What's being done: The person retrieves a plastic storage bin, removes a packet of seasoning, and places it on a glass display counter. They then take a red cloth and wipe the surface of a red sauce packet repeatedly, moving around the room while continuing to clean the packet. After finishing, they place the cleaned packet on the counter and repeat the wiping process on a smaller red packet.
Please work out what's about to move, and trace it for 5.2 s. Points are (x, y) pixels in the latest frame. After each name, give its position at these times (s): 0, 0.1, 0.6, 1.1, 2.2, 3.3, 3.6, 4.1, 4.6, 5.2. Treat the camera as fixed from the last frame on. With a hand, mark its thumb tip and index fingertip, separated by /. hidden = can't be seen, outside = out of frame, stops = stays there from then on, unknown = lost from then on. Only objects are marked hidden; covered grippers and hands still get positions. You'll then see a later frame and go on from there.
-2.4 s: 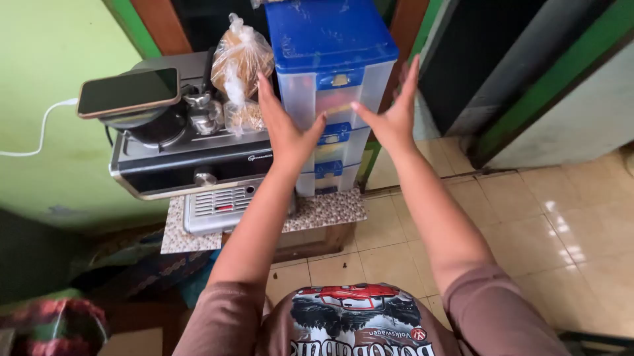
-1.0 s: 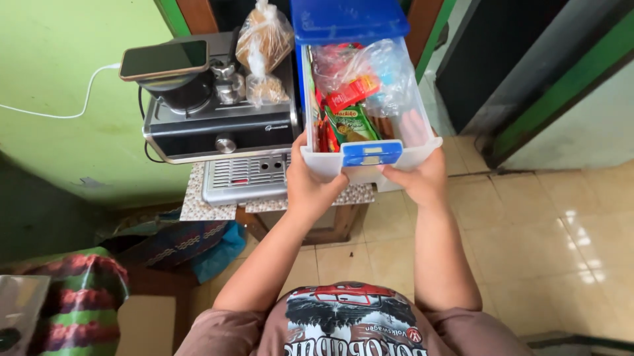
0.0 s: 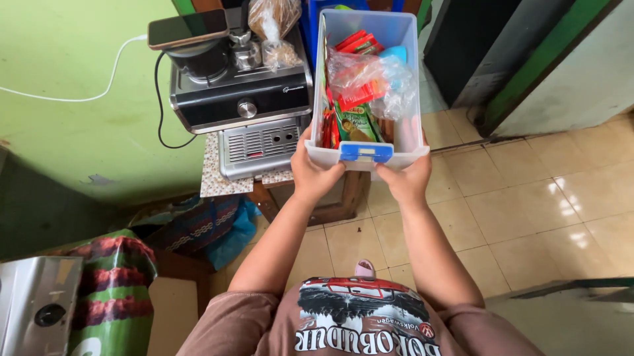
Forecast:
clear plastic drawer bin with blue latch: (368, 91) (363, 93) (276, 128) (112, 248) outside outside stops
crumpled clear plastic bag: (371, 77) (366, 78) (277, 92) (101, 222) outside outside outside outside outside outside
white and green Desaku turmeric pouch: (325, 64) (324, 66) (245, 75) (68, 184) outside outside stops
small red and orange sachet: (361, 95) (356, 97) (275, 121) (108, 242) outside outside stops
left hand: (343, 160)/(316, 123) (336, 162)/(310, 128) (245, 178)/(210, 140) (61, 291)/outside outside outside outside outside outside outside
right hand: (367, 163)/(410, 122) (363, 163)/(408, 122) (378, 82)/(373, 70) (196, 140)/(183, 126) outside outside outside outside outside outside

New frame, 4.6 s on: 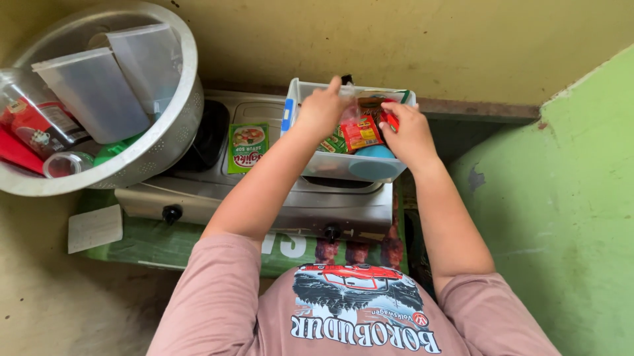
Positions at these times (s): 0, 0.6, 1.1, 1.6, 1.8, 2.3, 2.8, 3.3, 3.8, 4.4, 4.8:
crumpled clear plastic bag: (332, 107) (318, 104) (312, 106) (305, 108) stops
white and green Desaku turmeric pouch: (381, 98) (381, 98) (381, 98) (381, 98) (381, 98) (381, 98) (374, 94) (368, 98) (307, 113) (53, 354) outside
left hand: (335, 107)/(348, 105) (318, 120)/(319, 120) (318, 106)/(319, 109) (368, 133)/(375, 126) (350, 110)/(353, 116) (337, 109)/(336, 107) (341, 106)/(334, 103) (338, 99)/(338, 96) (270, 94)/(266, 93) outside unknown
right hand: (383, 126)/(382, 108) (387, 133)/(385, 114) (391, 123)/(391, 105) (397, 124)/(395, 113) (400, 130)/(398, 118) (393, 126)/(390, 112) (394, 101)/(397, 84) (391, 89)/(395, 91) (334, 77)/(333, 82) (76, 281)/(75, 286) outside

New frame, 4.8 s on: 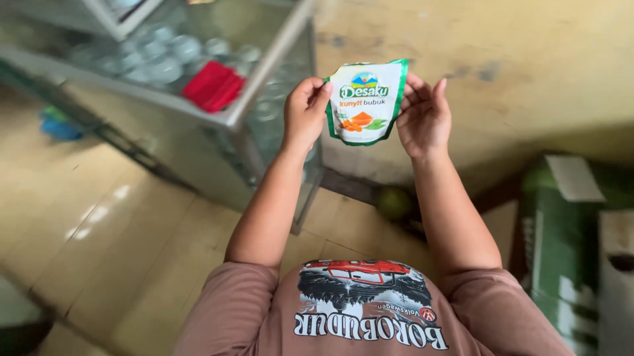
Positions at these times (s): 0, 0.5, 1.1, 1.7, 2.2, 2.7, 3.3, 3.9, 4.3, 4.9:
white and green Desaku turmeric pouch: (365, 103) (226, 71) (157, 11) (151, 1) outside stops
folded red cloth: (213, 86) (213, 86) (213, 86) (213, 86) (212, 97) (235, 33) (507, 138) outside outside hidden
left hand: (328, 86)/(327, 90) (170, 73)/(175, 70) (119, 7)/(118, 13) (138, 20)/(106, 8) (214, 106)/(197, 98) (238, 60)/(232, 59) (502, 117)/(498, 119) outside outside unknown
right hand: (447, 81)/(408, 75) (246, 44)/(244, 45) outside outside (200, 57)/(185, 28) (313, 64)/(303, 55) (558, 153)/(528, 140) outside outside unknown

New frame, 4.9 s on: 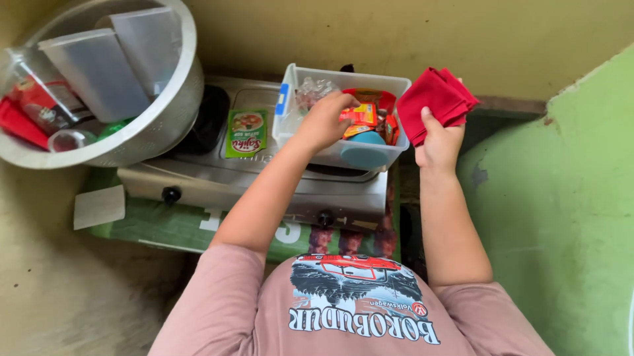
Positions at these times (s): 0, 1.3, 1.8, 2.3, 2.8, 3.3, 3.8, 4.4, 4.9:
folded red cloth: (435, 103) (389, 120) (208, 209) outside outside outside outside hidden outside
red barbeque sauce pouch: (371, 102) (335, 107) (171, 227) outside outside outside outside outside outside
left hand: (351, 125)/(355, 108) (312, 59)/(308, 68) (96, 252)/(124, 213) outside outside outside outside outside outside
right hand: (427, 98)/(451, 86) (380, 123)/(372, 113) (182, 240)/(182, 221) outside outside outside outside outside outside

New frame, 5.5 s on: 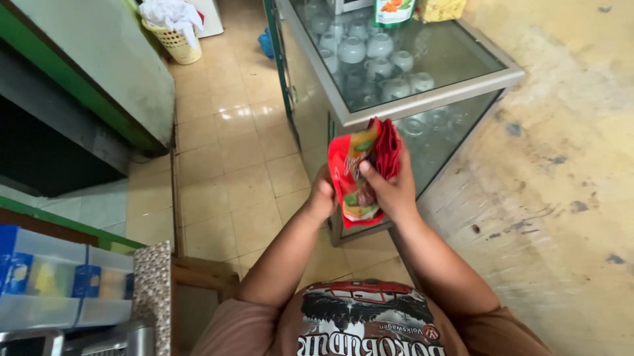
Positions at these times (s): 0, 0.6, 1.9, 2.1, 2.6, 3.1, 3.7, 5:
folded red cloth: (386, 150) (284, 148) (181, 169) (207, 145) (189, 180) (219, 145) (207, 183) (235, 173)
red barbeque sauce pouch: (357, 180) (274, 177) (246, 150) (255, 161) (223, 139) (212, 143) (216, 149) (226, 148)
left hand: (355, 167)/(366, 155) (253, 178)/(272, 159) (181, 157)/(223, 133) (176, 167)/(214, 146) (165, 139)/(210, 113) (166, 139)/(211, 115) (180, 132)/(221, 130) (234, 141)/(226, 112)
right hand: (358, 163)/(394, 127) (285, 176)/(284, 125) (183, 209)/(166, 159) (226, 176)/(190, 120) (202, 205)/(162, 177) (220, 165)/(221, 143) (221, 220)/(190, 174) (217, 196)/(226, 165)

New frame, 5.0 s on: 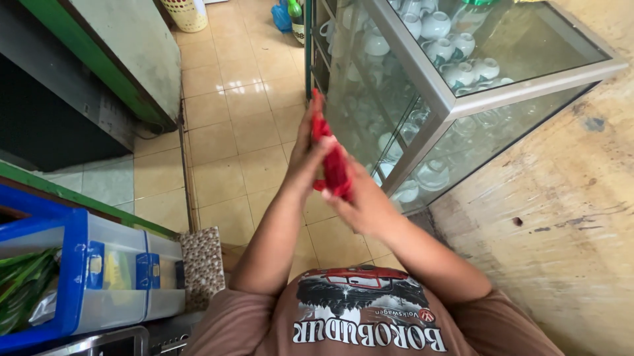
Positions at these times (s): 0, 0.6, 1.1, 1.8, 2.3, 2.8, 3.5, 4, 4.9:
folded red cloth: (336, 168) (343, 144) (413, 124) (552, 164) outside outside outside outside outside
red barbeque sauce pouch: (319, 138) (324, 169) (375, 176) (506, 203) (596, 214) (595, 223) outside (610, 219) (629, 209)
left hand: (335, 131)/(318, 97) (302, 130)/(338, 125) (303, 141)/(338, 140) (399, 164)/(434, 167) (460, 185)/(494, 192) (577, 152)/(610, 162) outside (593, 234)/(599, 209) (583, 190)/(620, 198)
right hand: (318, 195)/(322, 159) (346, 166)/(353, 121) (410, 158)/(425, 99) (524, 189)/(569, 135) (591, 243)/(632, 183) outside outside outside outside

